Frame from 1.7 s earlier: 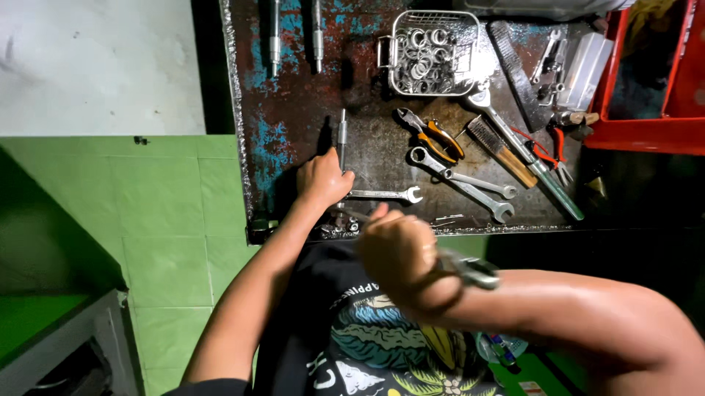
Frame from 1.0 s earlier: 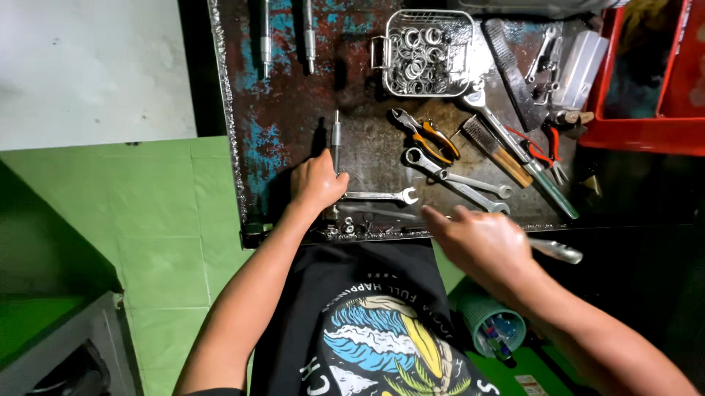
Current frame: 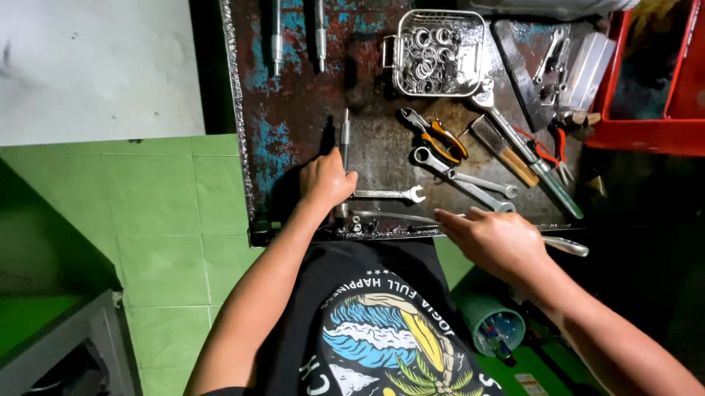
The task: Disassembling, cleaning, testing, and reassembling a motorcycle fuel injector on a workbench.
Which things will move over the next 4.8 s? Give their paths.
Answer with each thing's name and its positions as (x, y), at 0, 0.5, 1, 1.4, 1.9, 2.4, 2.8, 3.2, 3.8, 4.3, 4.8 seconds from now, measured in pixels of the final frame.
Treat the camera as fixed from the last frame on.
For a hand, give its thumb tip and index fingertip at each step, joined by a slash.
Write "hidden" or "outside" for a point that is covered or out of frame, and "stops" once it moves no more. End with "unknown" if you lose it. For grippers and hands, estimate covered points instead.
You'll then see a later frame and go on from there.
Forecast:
large combination wrench: (457, 228) (446, 222) (467, 228) (429, 255) (446, 226) (448, 226) (447, 224) (446, 217) (444, 213) (437, 213) (459, 161)
left hand: (350, 175)/(340, 169) (349, 175)/(338, 169) (351, 175)/(340, 168) (351, 175)/(340, 168) (353, 177)/(340, 171) (352, 177)/(338, 175) (351, 174)/(336, 159) (355, 138)/(345, 137) (355, 140)/(344, 140) (356, 137)/(346, 136) (357, 180)/(346, 177)
right hand: (448, 233)/(439, 219) (417, 224)/(415, 217) (454, 232)/(442, 216) (391, 231)/(400, 244) (438, 241)/(418, 220) (462, 247)/(478, 243) (463, 240)/(478, 237) (473, 234)/(490, 233) (468, 225)/(481, 225) (467, 222)/(484, 225) (494, 197)/(509, 186)

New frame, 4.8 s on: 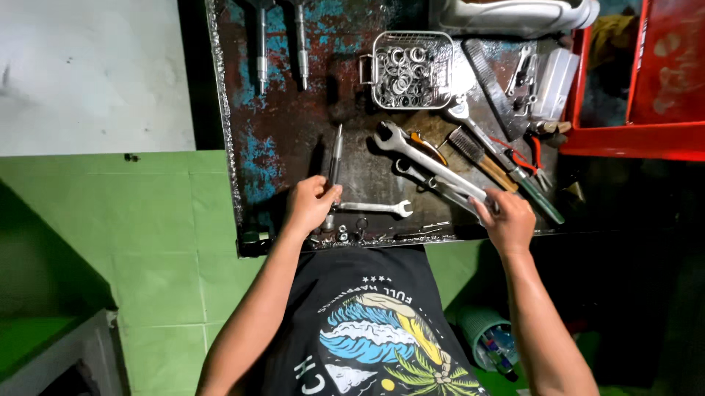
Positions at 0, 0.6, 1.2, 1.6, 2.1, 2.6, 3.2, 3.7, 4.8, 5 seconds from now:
fuel injector: (333, 178) (312, 175) (328, 163) (329, 156) (328, 169) (332, 163) (335, 161) (337, 160) (333, 157) (343, 160)
large combination wrench: (438, 168) (439, 163) (439, 163) (439, 163) (439, 163) (444, 166) (433, 187) (421, 192) (460, 166) (459, 167)
small combination wrench: (371, 207) (367, 194) (362, 164) (361, 159) (359, 181) (359, 187) stops
left hand: (341, 189)/(331, 186) (316, 163)/(323, 171) (337, 175)/(316, 164) (330, 170)/(315, 167) (336, 180)/(316, 156) (345, 174)/(331, 155) (346, 168)/(330, 156) (347, 167)/(329, 154) (334, 161)/(326, 152) (345, 169)/(337, 156)
right hand: (474, 202)/(488, 191) (373, 207)/(370, 191) (360, 175)/(357, 160) (358, 166)/(357, 154) (343, 184)/(344, 182) (452, 182)/(448, 163) (433, 204)/(424, 177) (461, 224)/(476, 229) (445, 190)/(459, 183) (365, 152)/(368, 147)

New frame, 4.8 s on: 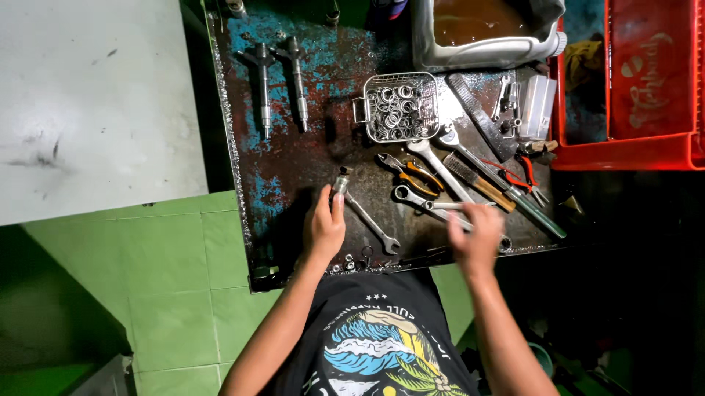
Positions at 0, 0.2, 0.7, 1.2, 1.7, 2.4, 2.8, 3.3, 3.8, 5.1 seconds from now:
fuel injector: (338, 191) (347, 194) (367, 245) (372, 262) (362, 252) (370, 290) (342, 248) (343, 244) (341, 202) (337, 199)
large combination wrench: (458, 191) (457, 193) (457, 193) (457, 193) (457, 193) (457, 193) (457, 193) (457, 193) (457, 193) (423, 260)
small combination wrench: (370, 222) (370, 222) (370, 222) (370, 222) (370, 222) (370, 222) (353, 204) (392, 255) (374, 236) (379, 229)
left hand: (339, 195)/(331, 187) (350, 202)/(341, 190) (386, 249)/(392, 243) (378, 286)/(379, 280) (383, 270)/(375, 246) (370, 307)/(376, 279) (355, 294)/(352, 248) (360, 221)/(343, 242) (356, 235)/(331, 220) (341, 205)/(334, 204)
right hand: (447, 215)/(460, 207) (367, 185)/(369, 181) (383, 231)/(395, 238) (426, 218)/(383, 222) (429, 179)/(404, 227) (406, 309)/(386, 313) (370, 230)/(367, 208) (389, 268)/(390, 264) (364, 240)/(360, 229) (399, 258)/(406, 256)

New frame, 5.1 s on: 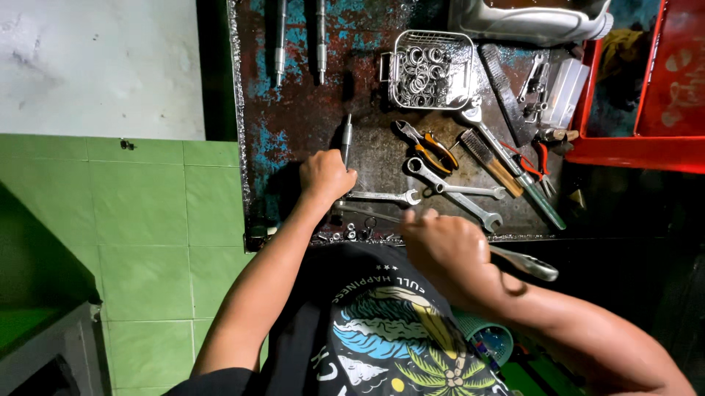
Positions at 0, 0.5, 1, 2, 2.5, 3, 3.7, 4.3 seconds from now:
fuel injector: (344, 163) (349, 170) (349, 168) (349, 169) (351, 169) (347, 167) (357, 191) (385, 205)
large combination wrench: (441, 234) (451, 237) (436, 212) (455, 220) (448, 231) (467, 230) (460, 164) (459, 165)
left hand: (348, 170)/(340, 168) (357, 150)/(345, 142) (357, 149)/(345, 148) (357, 152)/(347, 156) (356, 158)/(349, 155) (358, 154)/(347, 160) (367, 170)/(367, 188) (369, 197)/(371, 203)
right hand: (410, 231)/(416, 229) (479, 254)/(493, 256) (461, 224)/(471, 221) (471, 238)/(493, 238) (487, 253)/(504, 252) (514, 257)/(537, 261) (458, 199)/(468, 188) (369, 212)/(361, 187)

